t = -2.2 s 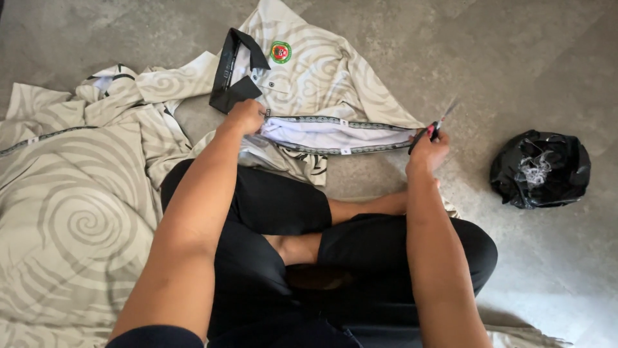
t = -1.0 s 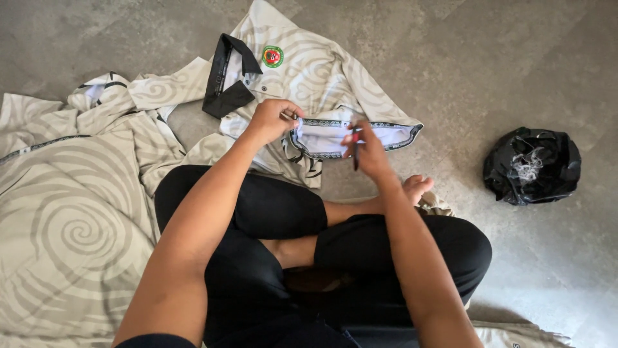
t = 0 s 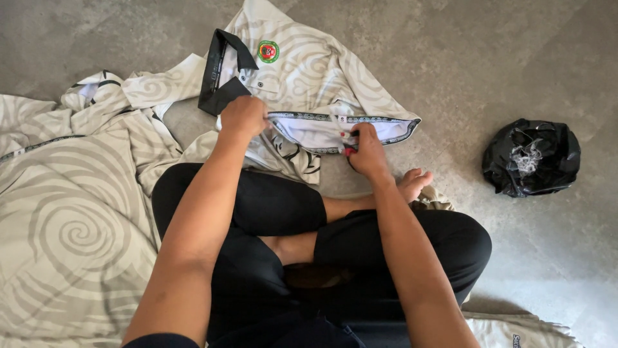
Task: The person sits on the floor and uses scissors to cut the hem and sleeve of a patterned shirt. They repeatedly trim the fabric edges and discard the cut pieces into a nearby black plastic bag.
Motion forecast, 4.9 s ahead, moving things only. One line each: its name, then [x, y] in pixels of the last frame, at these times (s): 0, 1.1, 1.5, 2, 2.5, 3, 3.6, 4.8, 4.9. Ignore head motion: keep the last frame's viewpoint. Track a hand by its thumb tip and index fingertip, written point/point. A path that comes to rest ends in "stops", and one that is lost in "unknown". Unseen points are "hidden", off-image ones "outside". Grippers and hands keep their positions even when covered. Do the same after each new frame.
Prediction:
scissors with red and black handles: [344, 137] [315, 145] [338, 127] [338, 130] [336, 134] [359, 122] [395, 127] [411, 120] [408, 121]
left hand: [265, 124]/[265, 122] [292, 112]/[289, 103] [277, 106]/[278, 107] [282, 118]/[276, 117] [282, 122]/[282, 124] [270, 114]/[263, 109] [263, 116]/[254, 96] [251, 114]/[257, 107] [250, 113]/[256, 106]
right hand: [348, 151]/[352, 132] [314, 148]/[323, 132] [329, 136]/[344, 120] [336, 141]/[346, 122] [339, 147]/[346, 127] [361, 133]/[372, 117] [401, 139]/[401, 121] [409, 127]/[419, 120] [406, 127]/[417, 119]

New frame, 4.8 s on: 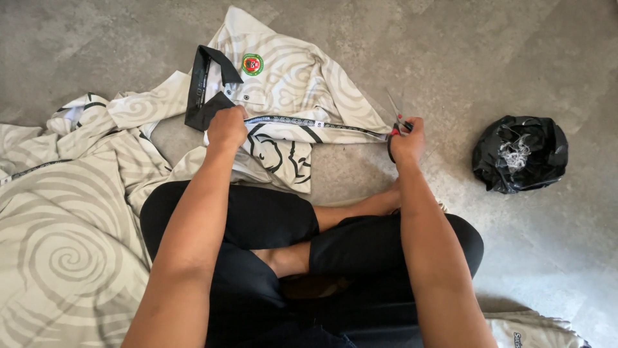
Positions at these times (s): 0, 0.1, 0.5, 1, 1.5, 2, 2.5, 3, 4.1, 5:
scissors with red and black handles: [398, 124] [394, 125] [405, 124] [404, 124] [418, 119] [411, 113] [395, 122] [397, 120] [424, 118] [325, 143]
left hand: [237, 128]/[244, 120] [237, 127]/[242, 120] [230, 125]/[236, 119] [231, 125]/[236, 119] [230, 123]/[234, 119] [231, 121]/[230, 115] [231, 121]/[233, 117] [229, 120]/[229, 116] [241, 108]/[243, 100] [307, 163]/[308, 143]
right hand: [396, 131]/[406, 123] [393, 131]/[403, 123] [403, 127]/[414, 122] [395, 132]/[411, 124] [407, 126]/[415, 122] [401, 126]/[406, 120] [394, 130]/[401, 120] [393, 129]/[402, 122] [403, 128]/[417, 123] [312, 145]/[327, 122]

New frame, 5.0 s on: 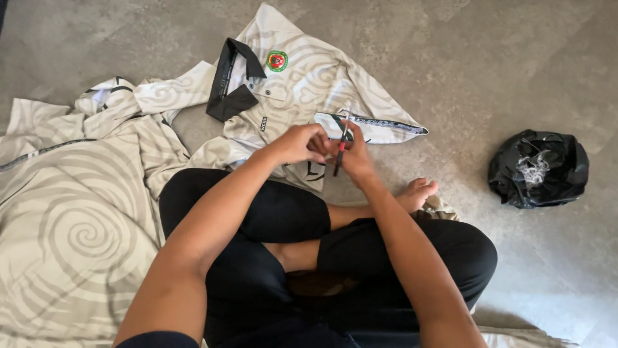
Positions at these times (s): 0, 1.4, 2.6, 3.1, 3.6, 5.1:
scissors with red and black handles: [342, 143] [371, 140] [262, 102] [277, 99] [280, 104] [285, 111]
cream swirl-patterned polo shirt with black collar: [304, 102] [319, 110] [311, 105] [310, 100] [316, 98] [316, 98]
left hand: [323, 161]/[325, 141] [254, 126]/[247, 118] [247, 114]/[247, 115] [241, 92]/[240, 86] [261, 91]/[258, 89] [259, 94]/[259, 94]
right hand: [329, 144]/[345, 122] [365, 153]/[373, 135] [250, 103]/[266, 102] [258, 105]/[276, 94] [262, 110]/[281, 94] [265, 114]/[274, 113]

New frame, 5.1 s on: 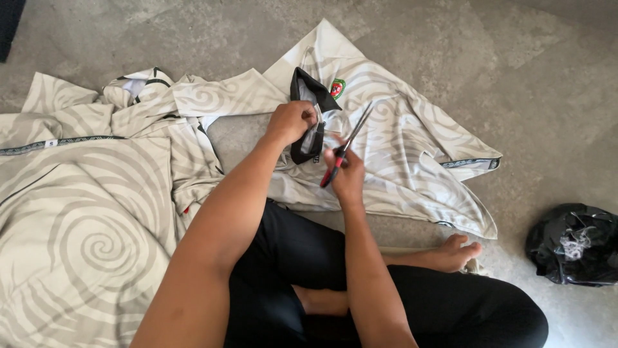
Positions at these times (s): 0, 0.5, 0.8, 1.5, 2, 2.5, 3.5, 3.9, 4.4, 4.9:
scissors with red and black handles: [344, 149] [319, 162] [318, 161] [319, 161] [340, 159] [338, 160] [320, 165] stops
left hand: [315, 120]/[314, 120] [312, 120]/[313, 120] [312, 119]/[313, 119] [312, 122]/[312, 122] [308, 127]/[309, 128] [316, 132]/[308, 132] [313, 125]/[310, 125] stops
right hand: [323, 149]/[330, 147] [318, 162]/[306, 178] [317, 163]/[306, 180] [318, 162]/[307, 180] [341, 155]/[320, 166] [338, 156]/[319, 167] [325, 166]/[303, 184] [320, 167]/[302, 185] [325, 164]/[304, 183] [328, 164]/[304, 181]

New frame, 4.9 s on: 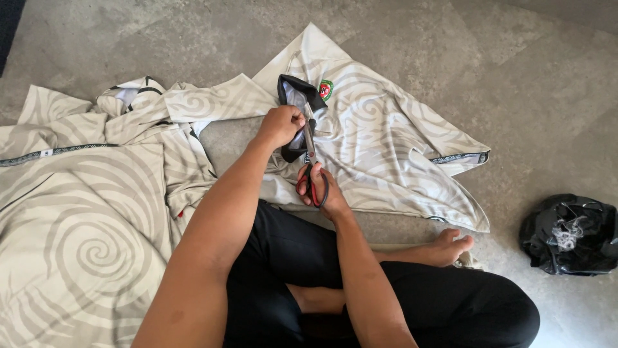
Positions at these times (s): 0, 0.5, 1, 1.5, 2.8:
scissors with red and black handles: [312, 159] [320, 157] [321, 159] [326, 166] [593, 293]
left hand: [303, 123]/[303, 124] [302, 122]/[301, 123] [302, 122]/[302, 117] [307, 120]/[311, 116] [573, 243]/[571, 241]
right hand: [318, 160]/[296, 178] [326, 157]/[304, 173] [324, 158]/[304, 173] [326, 165]/[311, 178] outside/[597, 273]

